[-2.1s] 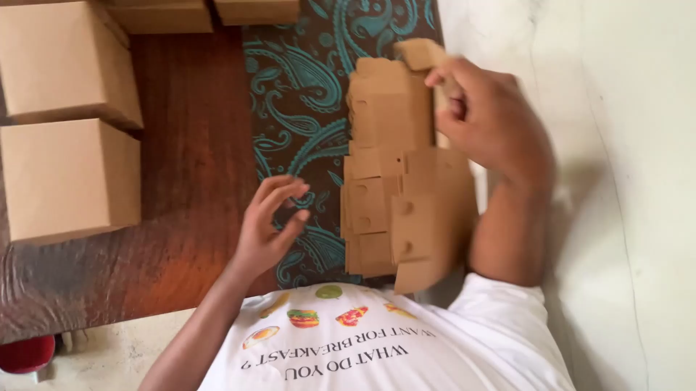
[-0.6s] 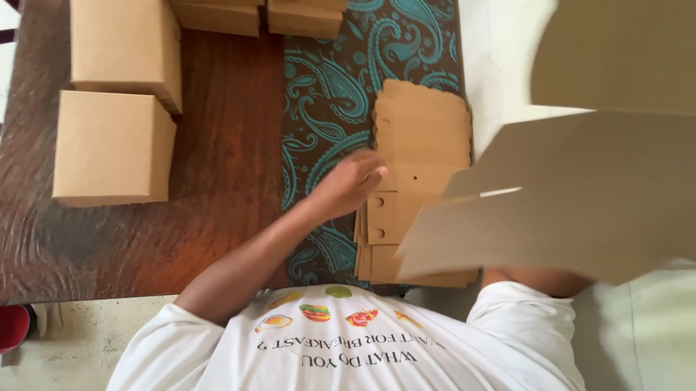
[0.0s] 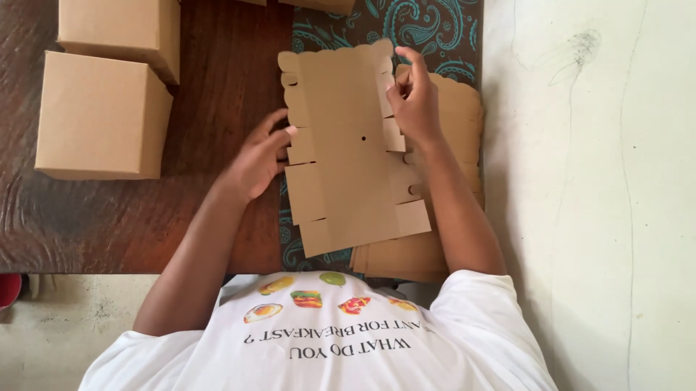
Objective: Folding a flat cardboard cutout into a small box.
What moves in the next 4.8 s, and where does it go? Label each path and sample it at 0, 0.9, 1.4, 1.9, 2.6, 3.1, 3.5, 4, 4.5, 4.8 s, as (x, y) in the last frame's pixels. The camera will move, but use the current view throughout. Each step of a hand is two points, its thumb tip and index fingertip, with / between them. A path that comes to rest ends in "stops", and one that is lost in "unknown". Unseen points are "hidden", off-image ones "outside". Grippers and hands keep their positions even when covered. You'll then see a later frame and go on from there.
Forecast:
brown cardboard box cutout: (346, 152) (337, 144) (335, 152) (332, 153) (336, 147) (336, 151) (339, 156) (341, 149) stops
left hand: (292, 128)/(292, 109) (299, 67)/(289, 17) (303, 63)/(312, 57) (305, 68)/(314, 61) (299, 54)/(298, 42) (306, 61)/(310, 58) (313, 68)/(313, 66) (303, 63)/(307, 51) (307, 68)/(300, 60) (273, 61)/(276, 52)
right hand: (393, 87)/(396, 52) (376, 73)/(394, 34) (368, 69)/(364, 52) (369, 76)/(364, 55) (376, 66)/(377, 54) (372, 72)/(374, 71) (375, 70)/(369, 62) (378, 66)/(375, 53) (365, 82)/(356, 70) (365, 82)/(357, 70)

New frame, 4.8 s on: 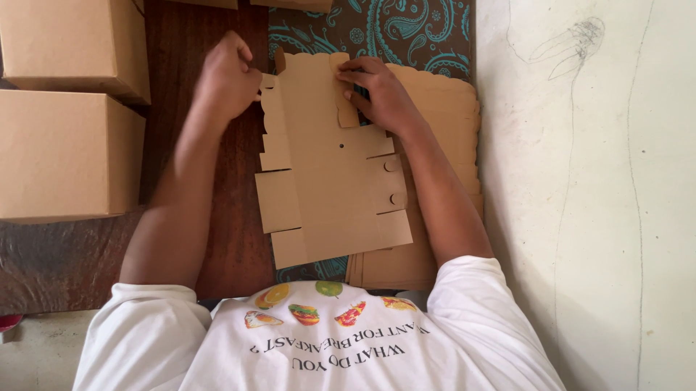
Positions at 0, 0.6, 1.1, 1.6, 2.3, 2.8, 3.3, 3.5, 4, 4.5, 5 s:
brown cardboard box cutout: (328, 161) (330, 162) (325, 163) (322, 166) (322, 173) (328, 174) (317, 169) (314, 165) (307, 151) (308, 140) (308, 132)
left hand: (246, 74)/(248, 64) (295, 101)/(294, 81) (293, 105)/(295, 83) (287, 84)/(286, 78) (283, 79)/(268, 75) (293, 83)/(294, 81) (271, 79)/(298, 71) (290, 79)/(298, 60) (278, 91)/(296, 70) (292, 117)/(306, 84) (290, 96)/(301, 77)
right hand: (347, 88)/(338, 75) (346, 91)/(338, 76) (346, 82)/(341, 84) (351, 84)/(344, 67) (344, 83)/(340, 72) (348, 83)/(347, 81) (365, 85)/(343, 80) (348, 85)/(342, 67) (356, 73)/(354, 60) (360, 65)/(363, 50) (364, 90)/(353, 48)

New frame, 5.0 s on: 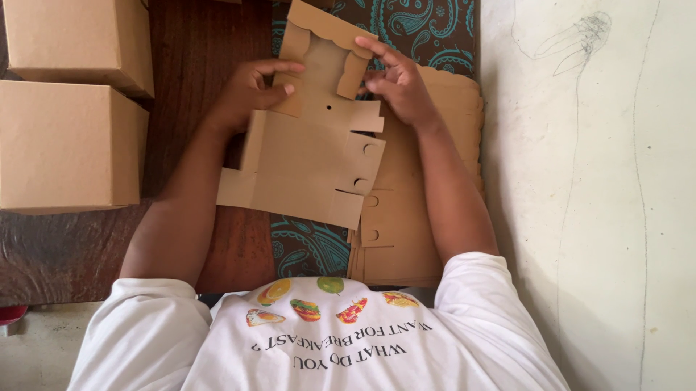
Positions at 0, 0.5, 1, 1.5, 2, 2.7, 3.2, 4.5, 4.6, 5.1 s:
brown cardboard box cutout: (310, 125) (309, 131) (310, 130) (303, 129) (301, 127) (311, 140) (309, 137) stops
left hand: (293, 88)/(304, 69) (294, 89)/(306, 68) (292, 84)/(306, 70) (263, 73)/(267, 73) (274, 81)/(257, 58) (304, 120)/(316, 112) (289, 124)/(335, 113) (335, 152)/(342, 120) (335, 152)/(342, 118) (304, 126)/(303, 126)
right hand: (368, 83)/(357, 40) (347, 96)/(356, 35) (360, 66)/(353, 57) (344, 83)/(339, 78) (327, 104)/(327, 97) (355, 105)/(327, 97) (358, 105)/(360, 84) (363, 101)/(361, 94) (360, 103)/(359, 91) (326, 120)/(320, 109)

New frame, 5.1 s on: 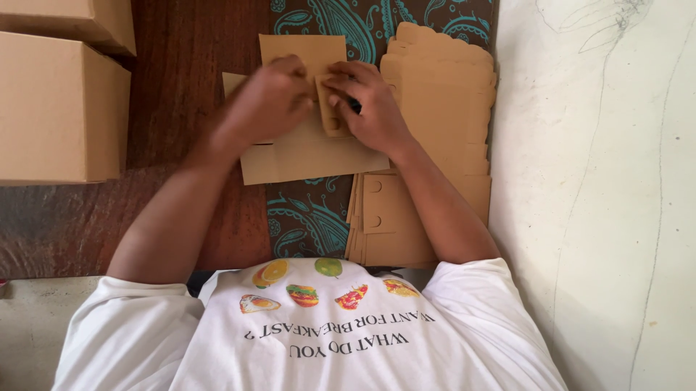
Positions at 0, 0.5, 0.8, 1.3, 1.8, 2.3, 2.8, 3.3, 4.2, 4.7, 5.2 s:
brown cardboard box cutout: (308, 113) (303, 112) (305, 111) (305, 109) (308, 108) (309, 108) (311, 109) (312, 109) (311, 109) (308, 96) (306, 91)
left hand: (306, 99)/(305, 99) (247, 80)/(244, 66) (253, 75)/(257, 64) (289, 93)/(261, 95) (289, 117)/(282, 79) (235, 114)/(277, 109) (239, 144)/(279, 105) (290, 149)/(284, 123) (280, 192)/(292, 162) (277, 139)/(292, 121) (286, 112)/(284, 112)
right hand: (331, 94)/(324, 81) (309, 124)/(280, 95) (319, 129)/(274, 94) (327, 115)/(319, 95) (328, 116)/(324, 86) (384, 108)/(349, 106) (388, 132)/(354, 122) (343, 140)/(352, 121) (362, 163)/(342, 152) (350, 146)/(345, 133) (342, 107)/(343, 98)

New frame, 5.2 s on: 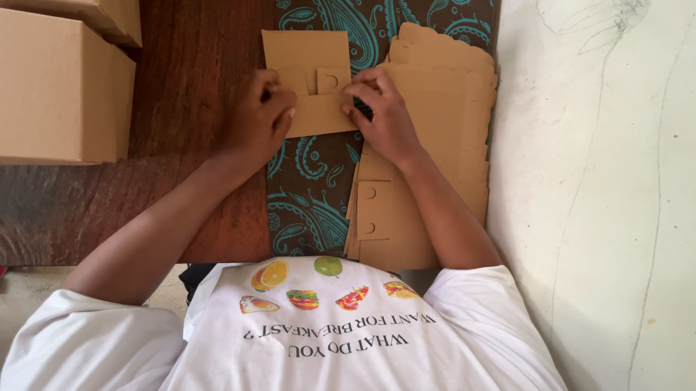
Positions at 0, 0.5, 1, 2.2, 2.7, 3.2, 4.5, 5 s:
brown cardboard box cutout: (310, 86) (311, 81) (316, 77) (318, 81) (323, 114) (321, 141) (285, 86) (299, 103)
left hand: (289, 107)/(288, 106) (306, 126)/(307, 101) (350, 109)/(359, 73) (362, 86)/(354, 41) (303, 145)/(307, 136) (281, 164)/(266, 154) (178, 69)/(195, 46) unknown
right hand: (345, 102)/(346, 93) (343, 117)/(354, 109) (344, 120)/(372, 55) (349, 124)/(369, 70) (369, 150)/(344, 133) (376, 152)/(385, 147) (405, 87)/(420, 52) (440, 62)/(454, 34)

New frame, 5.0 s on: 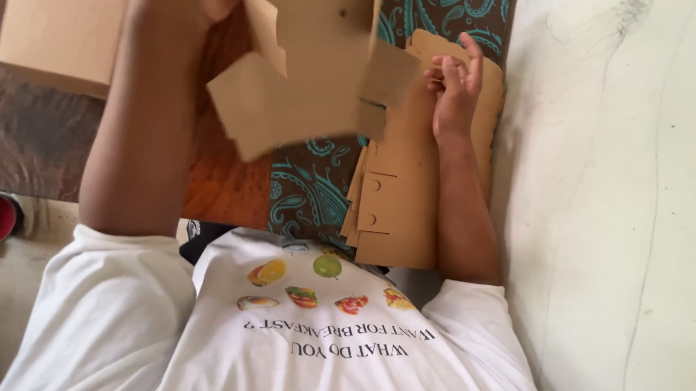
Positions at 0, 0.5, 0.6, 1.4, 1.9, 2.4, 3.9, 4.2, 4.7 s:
brown cardboard box cutout: (313, 81) (323, 97) (320, 102) (328, 88) (332, 96) (332, 90) (332, 81) (328, 80) (331, 89)
right hand: (446, 60)/(461, 38) (381, 62)/(370, 49) (349, 63)/(341, 54) (388, 68)/(360, 56) (400, 51)/(394, 27) (360, 42)/(382, 26) (336, 138)/(346, 99) (336, 139)/(342, 97) (395, 34)/(390, 25)

